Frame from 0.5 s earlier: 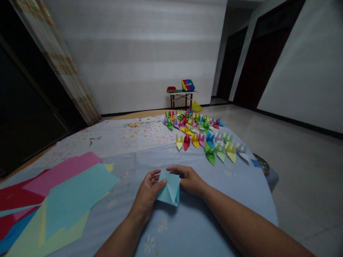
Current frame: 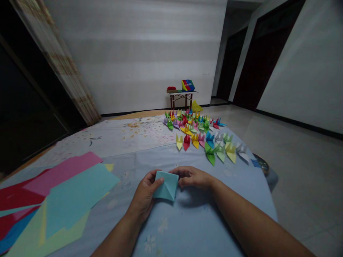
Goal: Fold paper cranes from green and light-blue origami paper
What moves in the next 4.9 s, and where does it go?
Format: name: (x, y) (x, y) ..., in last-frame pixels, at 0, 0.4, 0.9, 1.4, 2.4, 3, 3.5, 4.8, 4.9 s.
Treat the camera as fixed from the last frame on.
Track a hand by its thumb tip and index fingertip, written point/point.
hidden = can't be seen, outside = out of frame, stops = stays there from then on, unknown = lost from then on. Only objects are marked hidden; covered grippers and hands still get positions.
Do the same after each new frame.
folded light-blue origami paper: (167, 186) (166, 186) (166, 190) (168, 191) (175, 191) stops
left hand: (164, 178)/(162, 172) (165, 178)/(162, 173) (163, 174)/(162, 176) (166, 178)/(165, 177) (169, 194)/(175, 183) (168, 191)/(169, 178) (168, 191)/(168, 177) (168, 193)/(166, 178) (168, 195)/(165, 181)
right hand: (177, 186)/(168, 178) (174, 179)/(172, 178) (172, 180)/(170, 177) (173, 178)/(173, 180) (178, 178)/(173, 177) (178, 179)/(173, 179) (175, 182)/(168, 180) stops

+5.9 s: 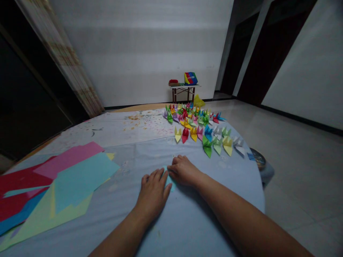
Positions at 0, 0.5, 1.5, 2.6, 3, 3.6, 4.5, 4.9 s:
right hand: (170, 174)/(171, 173) (183, 173)/(181, 174) (176, 171)/(179, 172) (179, 172)/(180, 172) (178, 176)/(173, 174) (181, 171)/(175, 171) (178, 179)/(174, 177) (173, 178)/(173, 175)

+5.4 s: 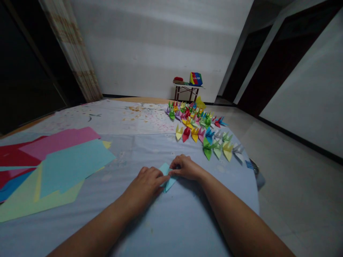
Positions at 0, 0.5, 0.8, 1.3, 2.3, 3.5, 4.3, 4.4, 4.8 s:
left hand: (163, 188)/(172, 181) (161, 193)/(171, 188) (159, 195)/(172, 188) (158, 196)/(172, 190) (158, 198)/(171, 191) (157, 197)/(170, 193) (156, 202)/(170, 198) stops

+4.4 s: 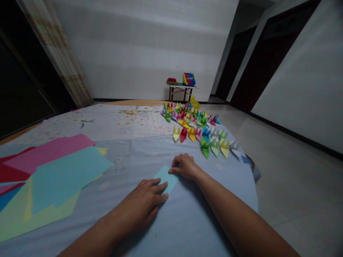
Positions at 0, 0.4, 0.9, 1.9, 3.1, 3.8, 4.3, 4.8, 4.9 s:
folded light-blue origami paper: (166, 178) (165, 177) (166, 177) (166, 178) (159, 175) (163, 179) (163, 177) (171, 180) (171, 180)
left hand: (157, 206)/(172, 200) (159, 205)/(172, 202) (159, 209)/(173, 202) (167, 202)/(174, 202) (158, 171)/(157, 167) (156, 178)/(159, 170) (156, 174)/(154, 160) (162, 180)/(161, 168) (164, 180)/(158, 165)
right hand: (169, 172)/(173, 168) (166, 180)/(172, 169) (170, 167)/(175, 167) (171, 166)/(173, 168) (168, 166)/(166, 159) (170, 174)/(167, 168) (170, 170)/(166, 166) (170, 173)/(170, 169) (169, 174)/(169, 170)

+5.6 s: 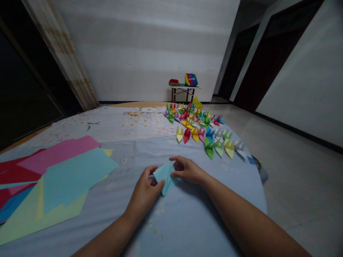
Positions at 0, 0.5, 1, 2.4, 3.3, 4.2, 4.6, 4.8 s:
left hand: (165, 179)/(159, 168) (156, 175)/(157, 176) (157, 179)/(162, 174) (162, 179)/(157, 180) (160, 184)/(163, 181) (152, 201)/(166, 186) (153, 204)/(168, 185) (150, 210)/(167, 189)
right hand: (172, 177)/(169, 161) (170, 175)/(166, 168) (171, 178)/(163, 180) (167, 194)/(164, 178) (168, 193)/(166, 181) (168, 189)/(167, 182) stops

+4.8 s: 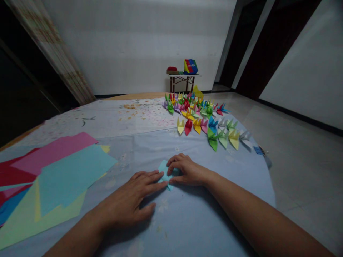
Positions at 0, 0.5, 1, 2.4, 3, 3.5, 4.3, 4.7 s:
left hand: (153, 207)/(169, 185) (152, 205)/(171, 188) (151, 203)/(171, 187) (149, 213)/(170, 192) (150, 212)/(170, 181) (148, 214)/(169, 183) (150, 218)/(168, 184) (149, 217)/(168, 183)

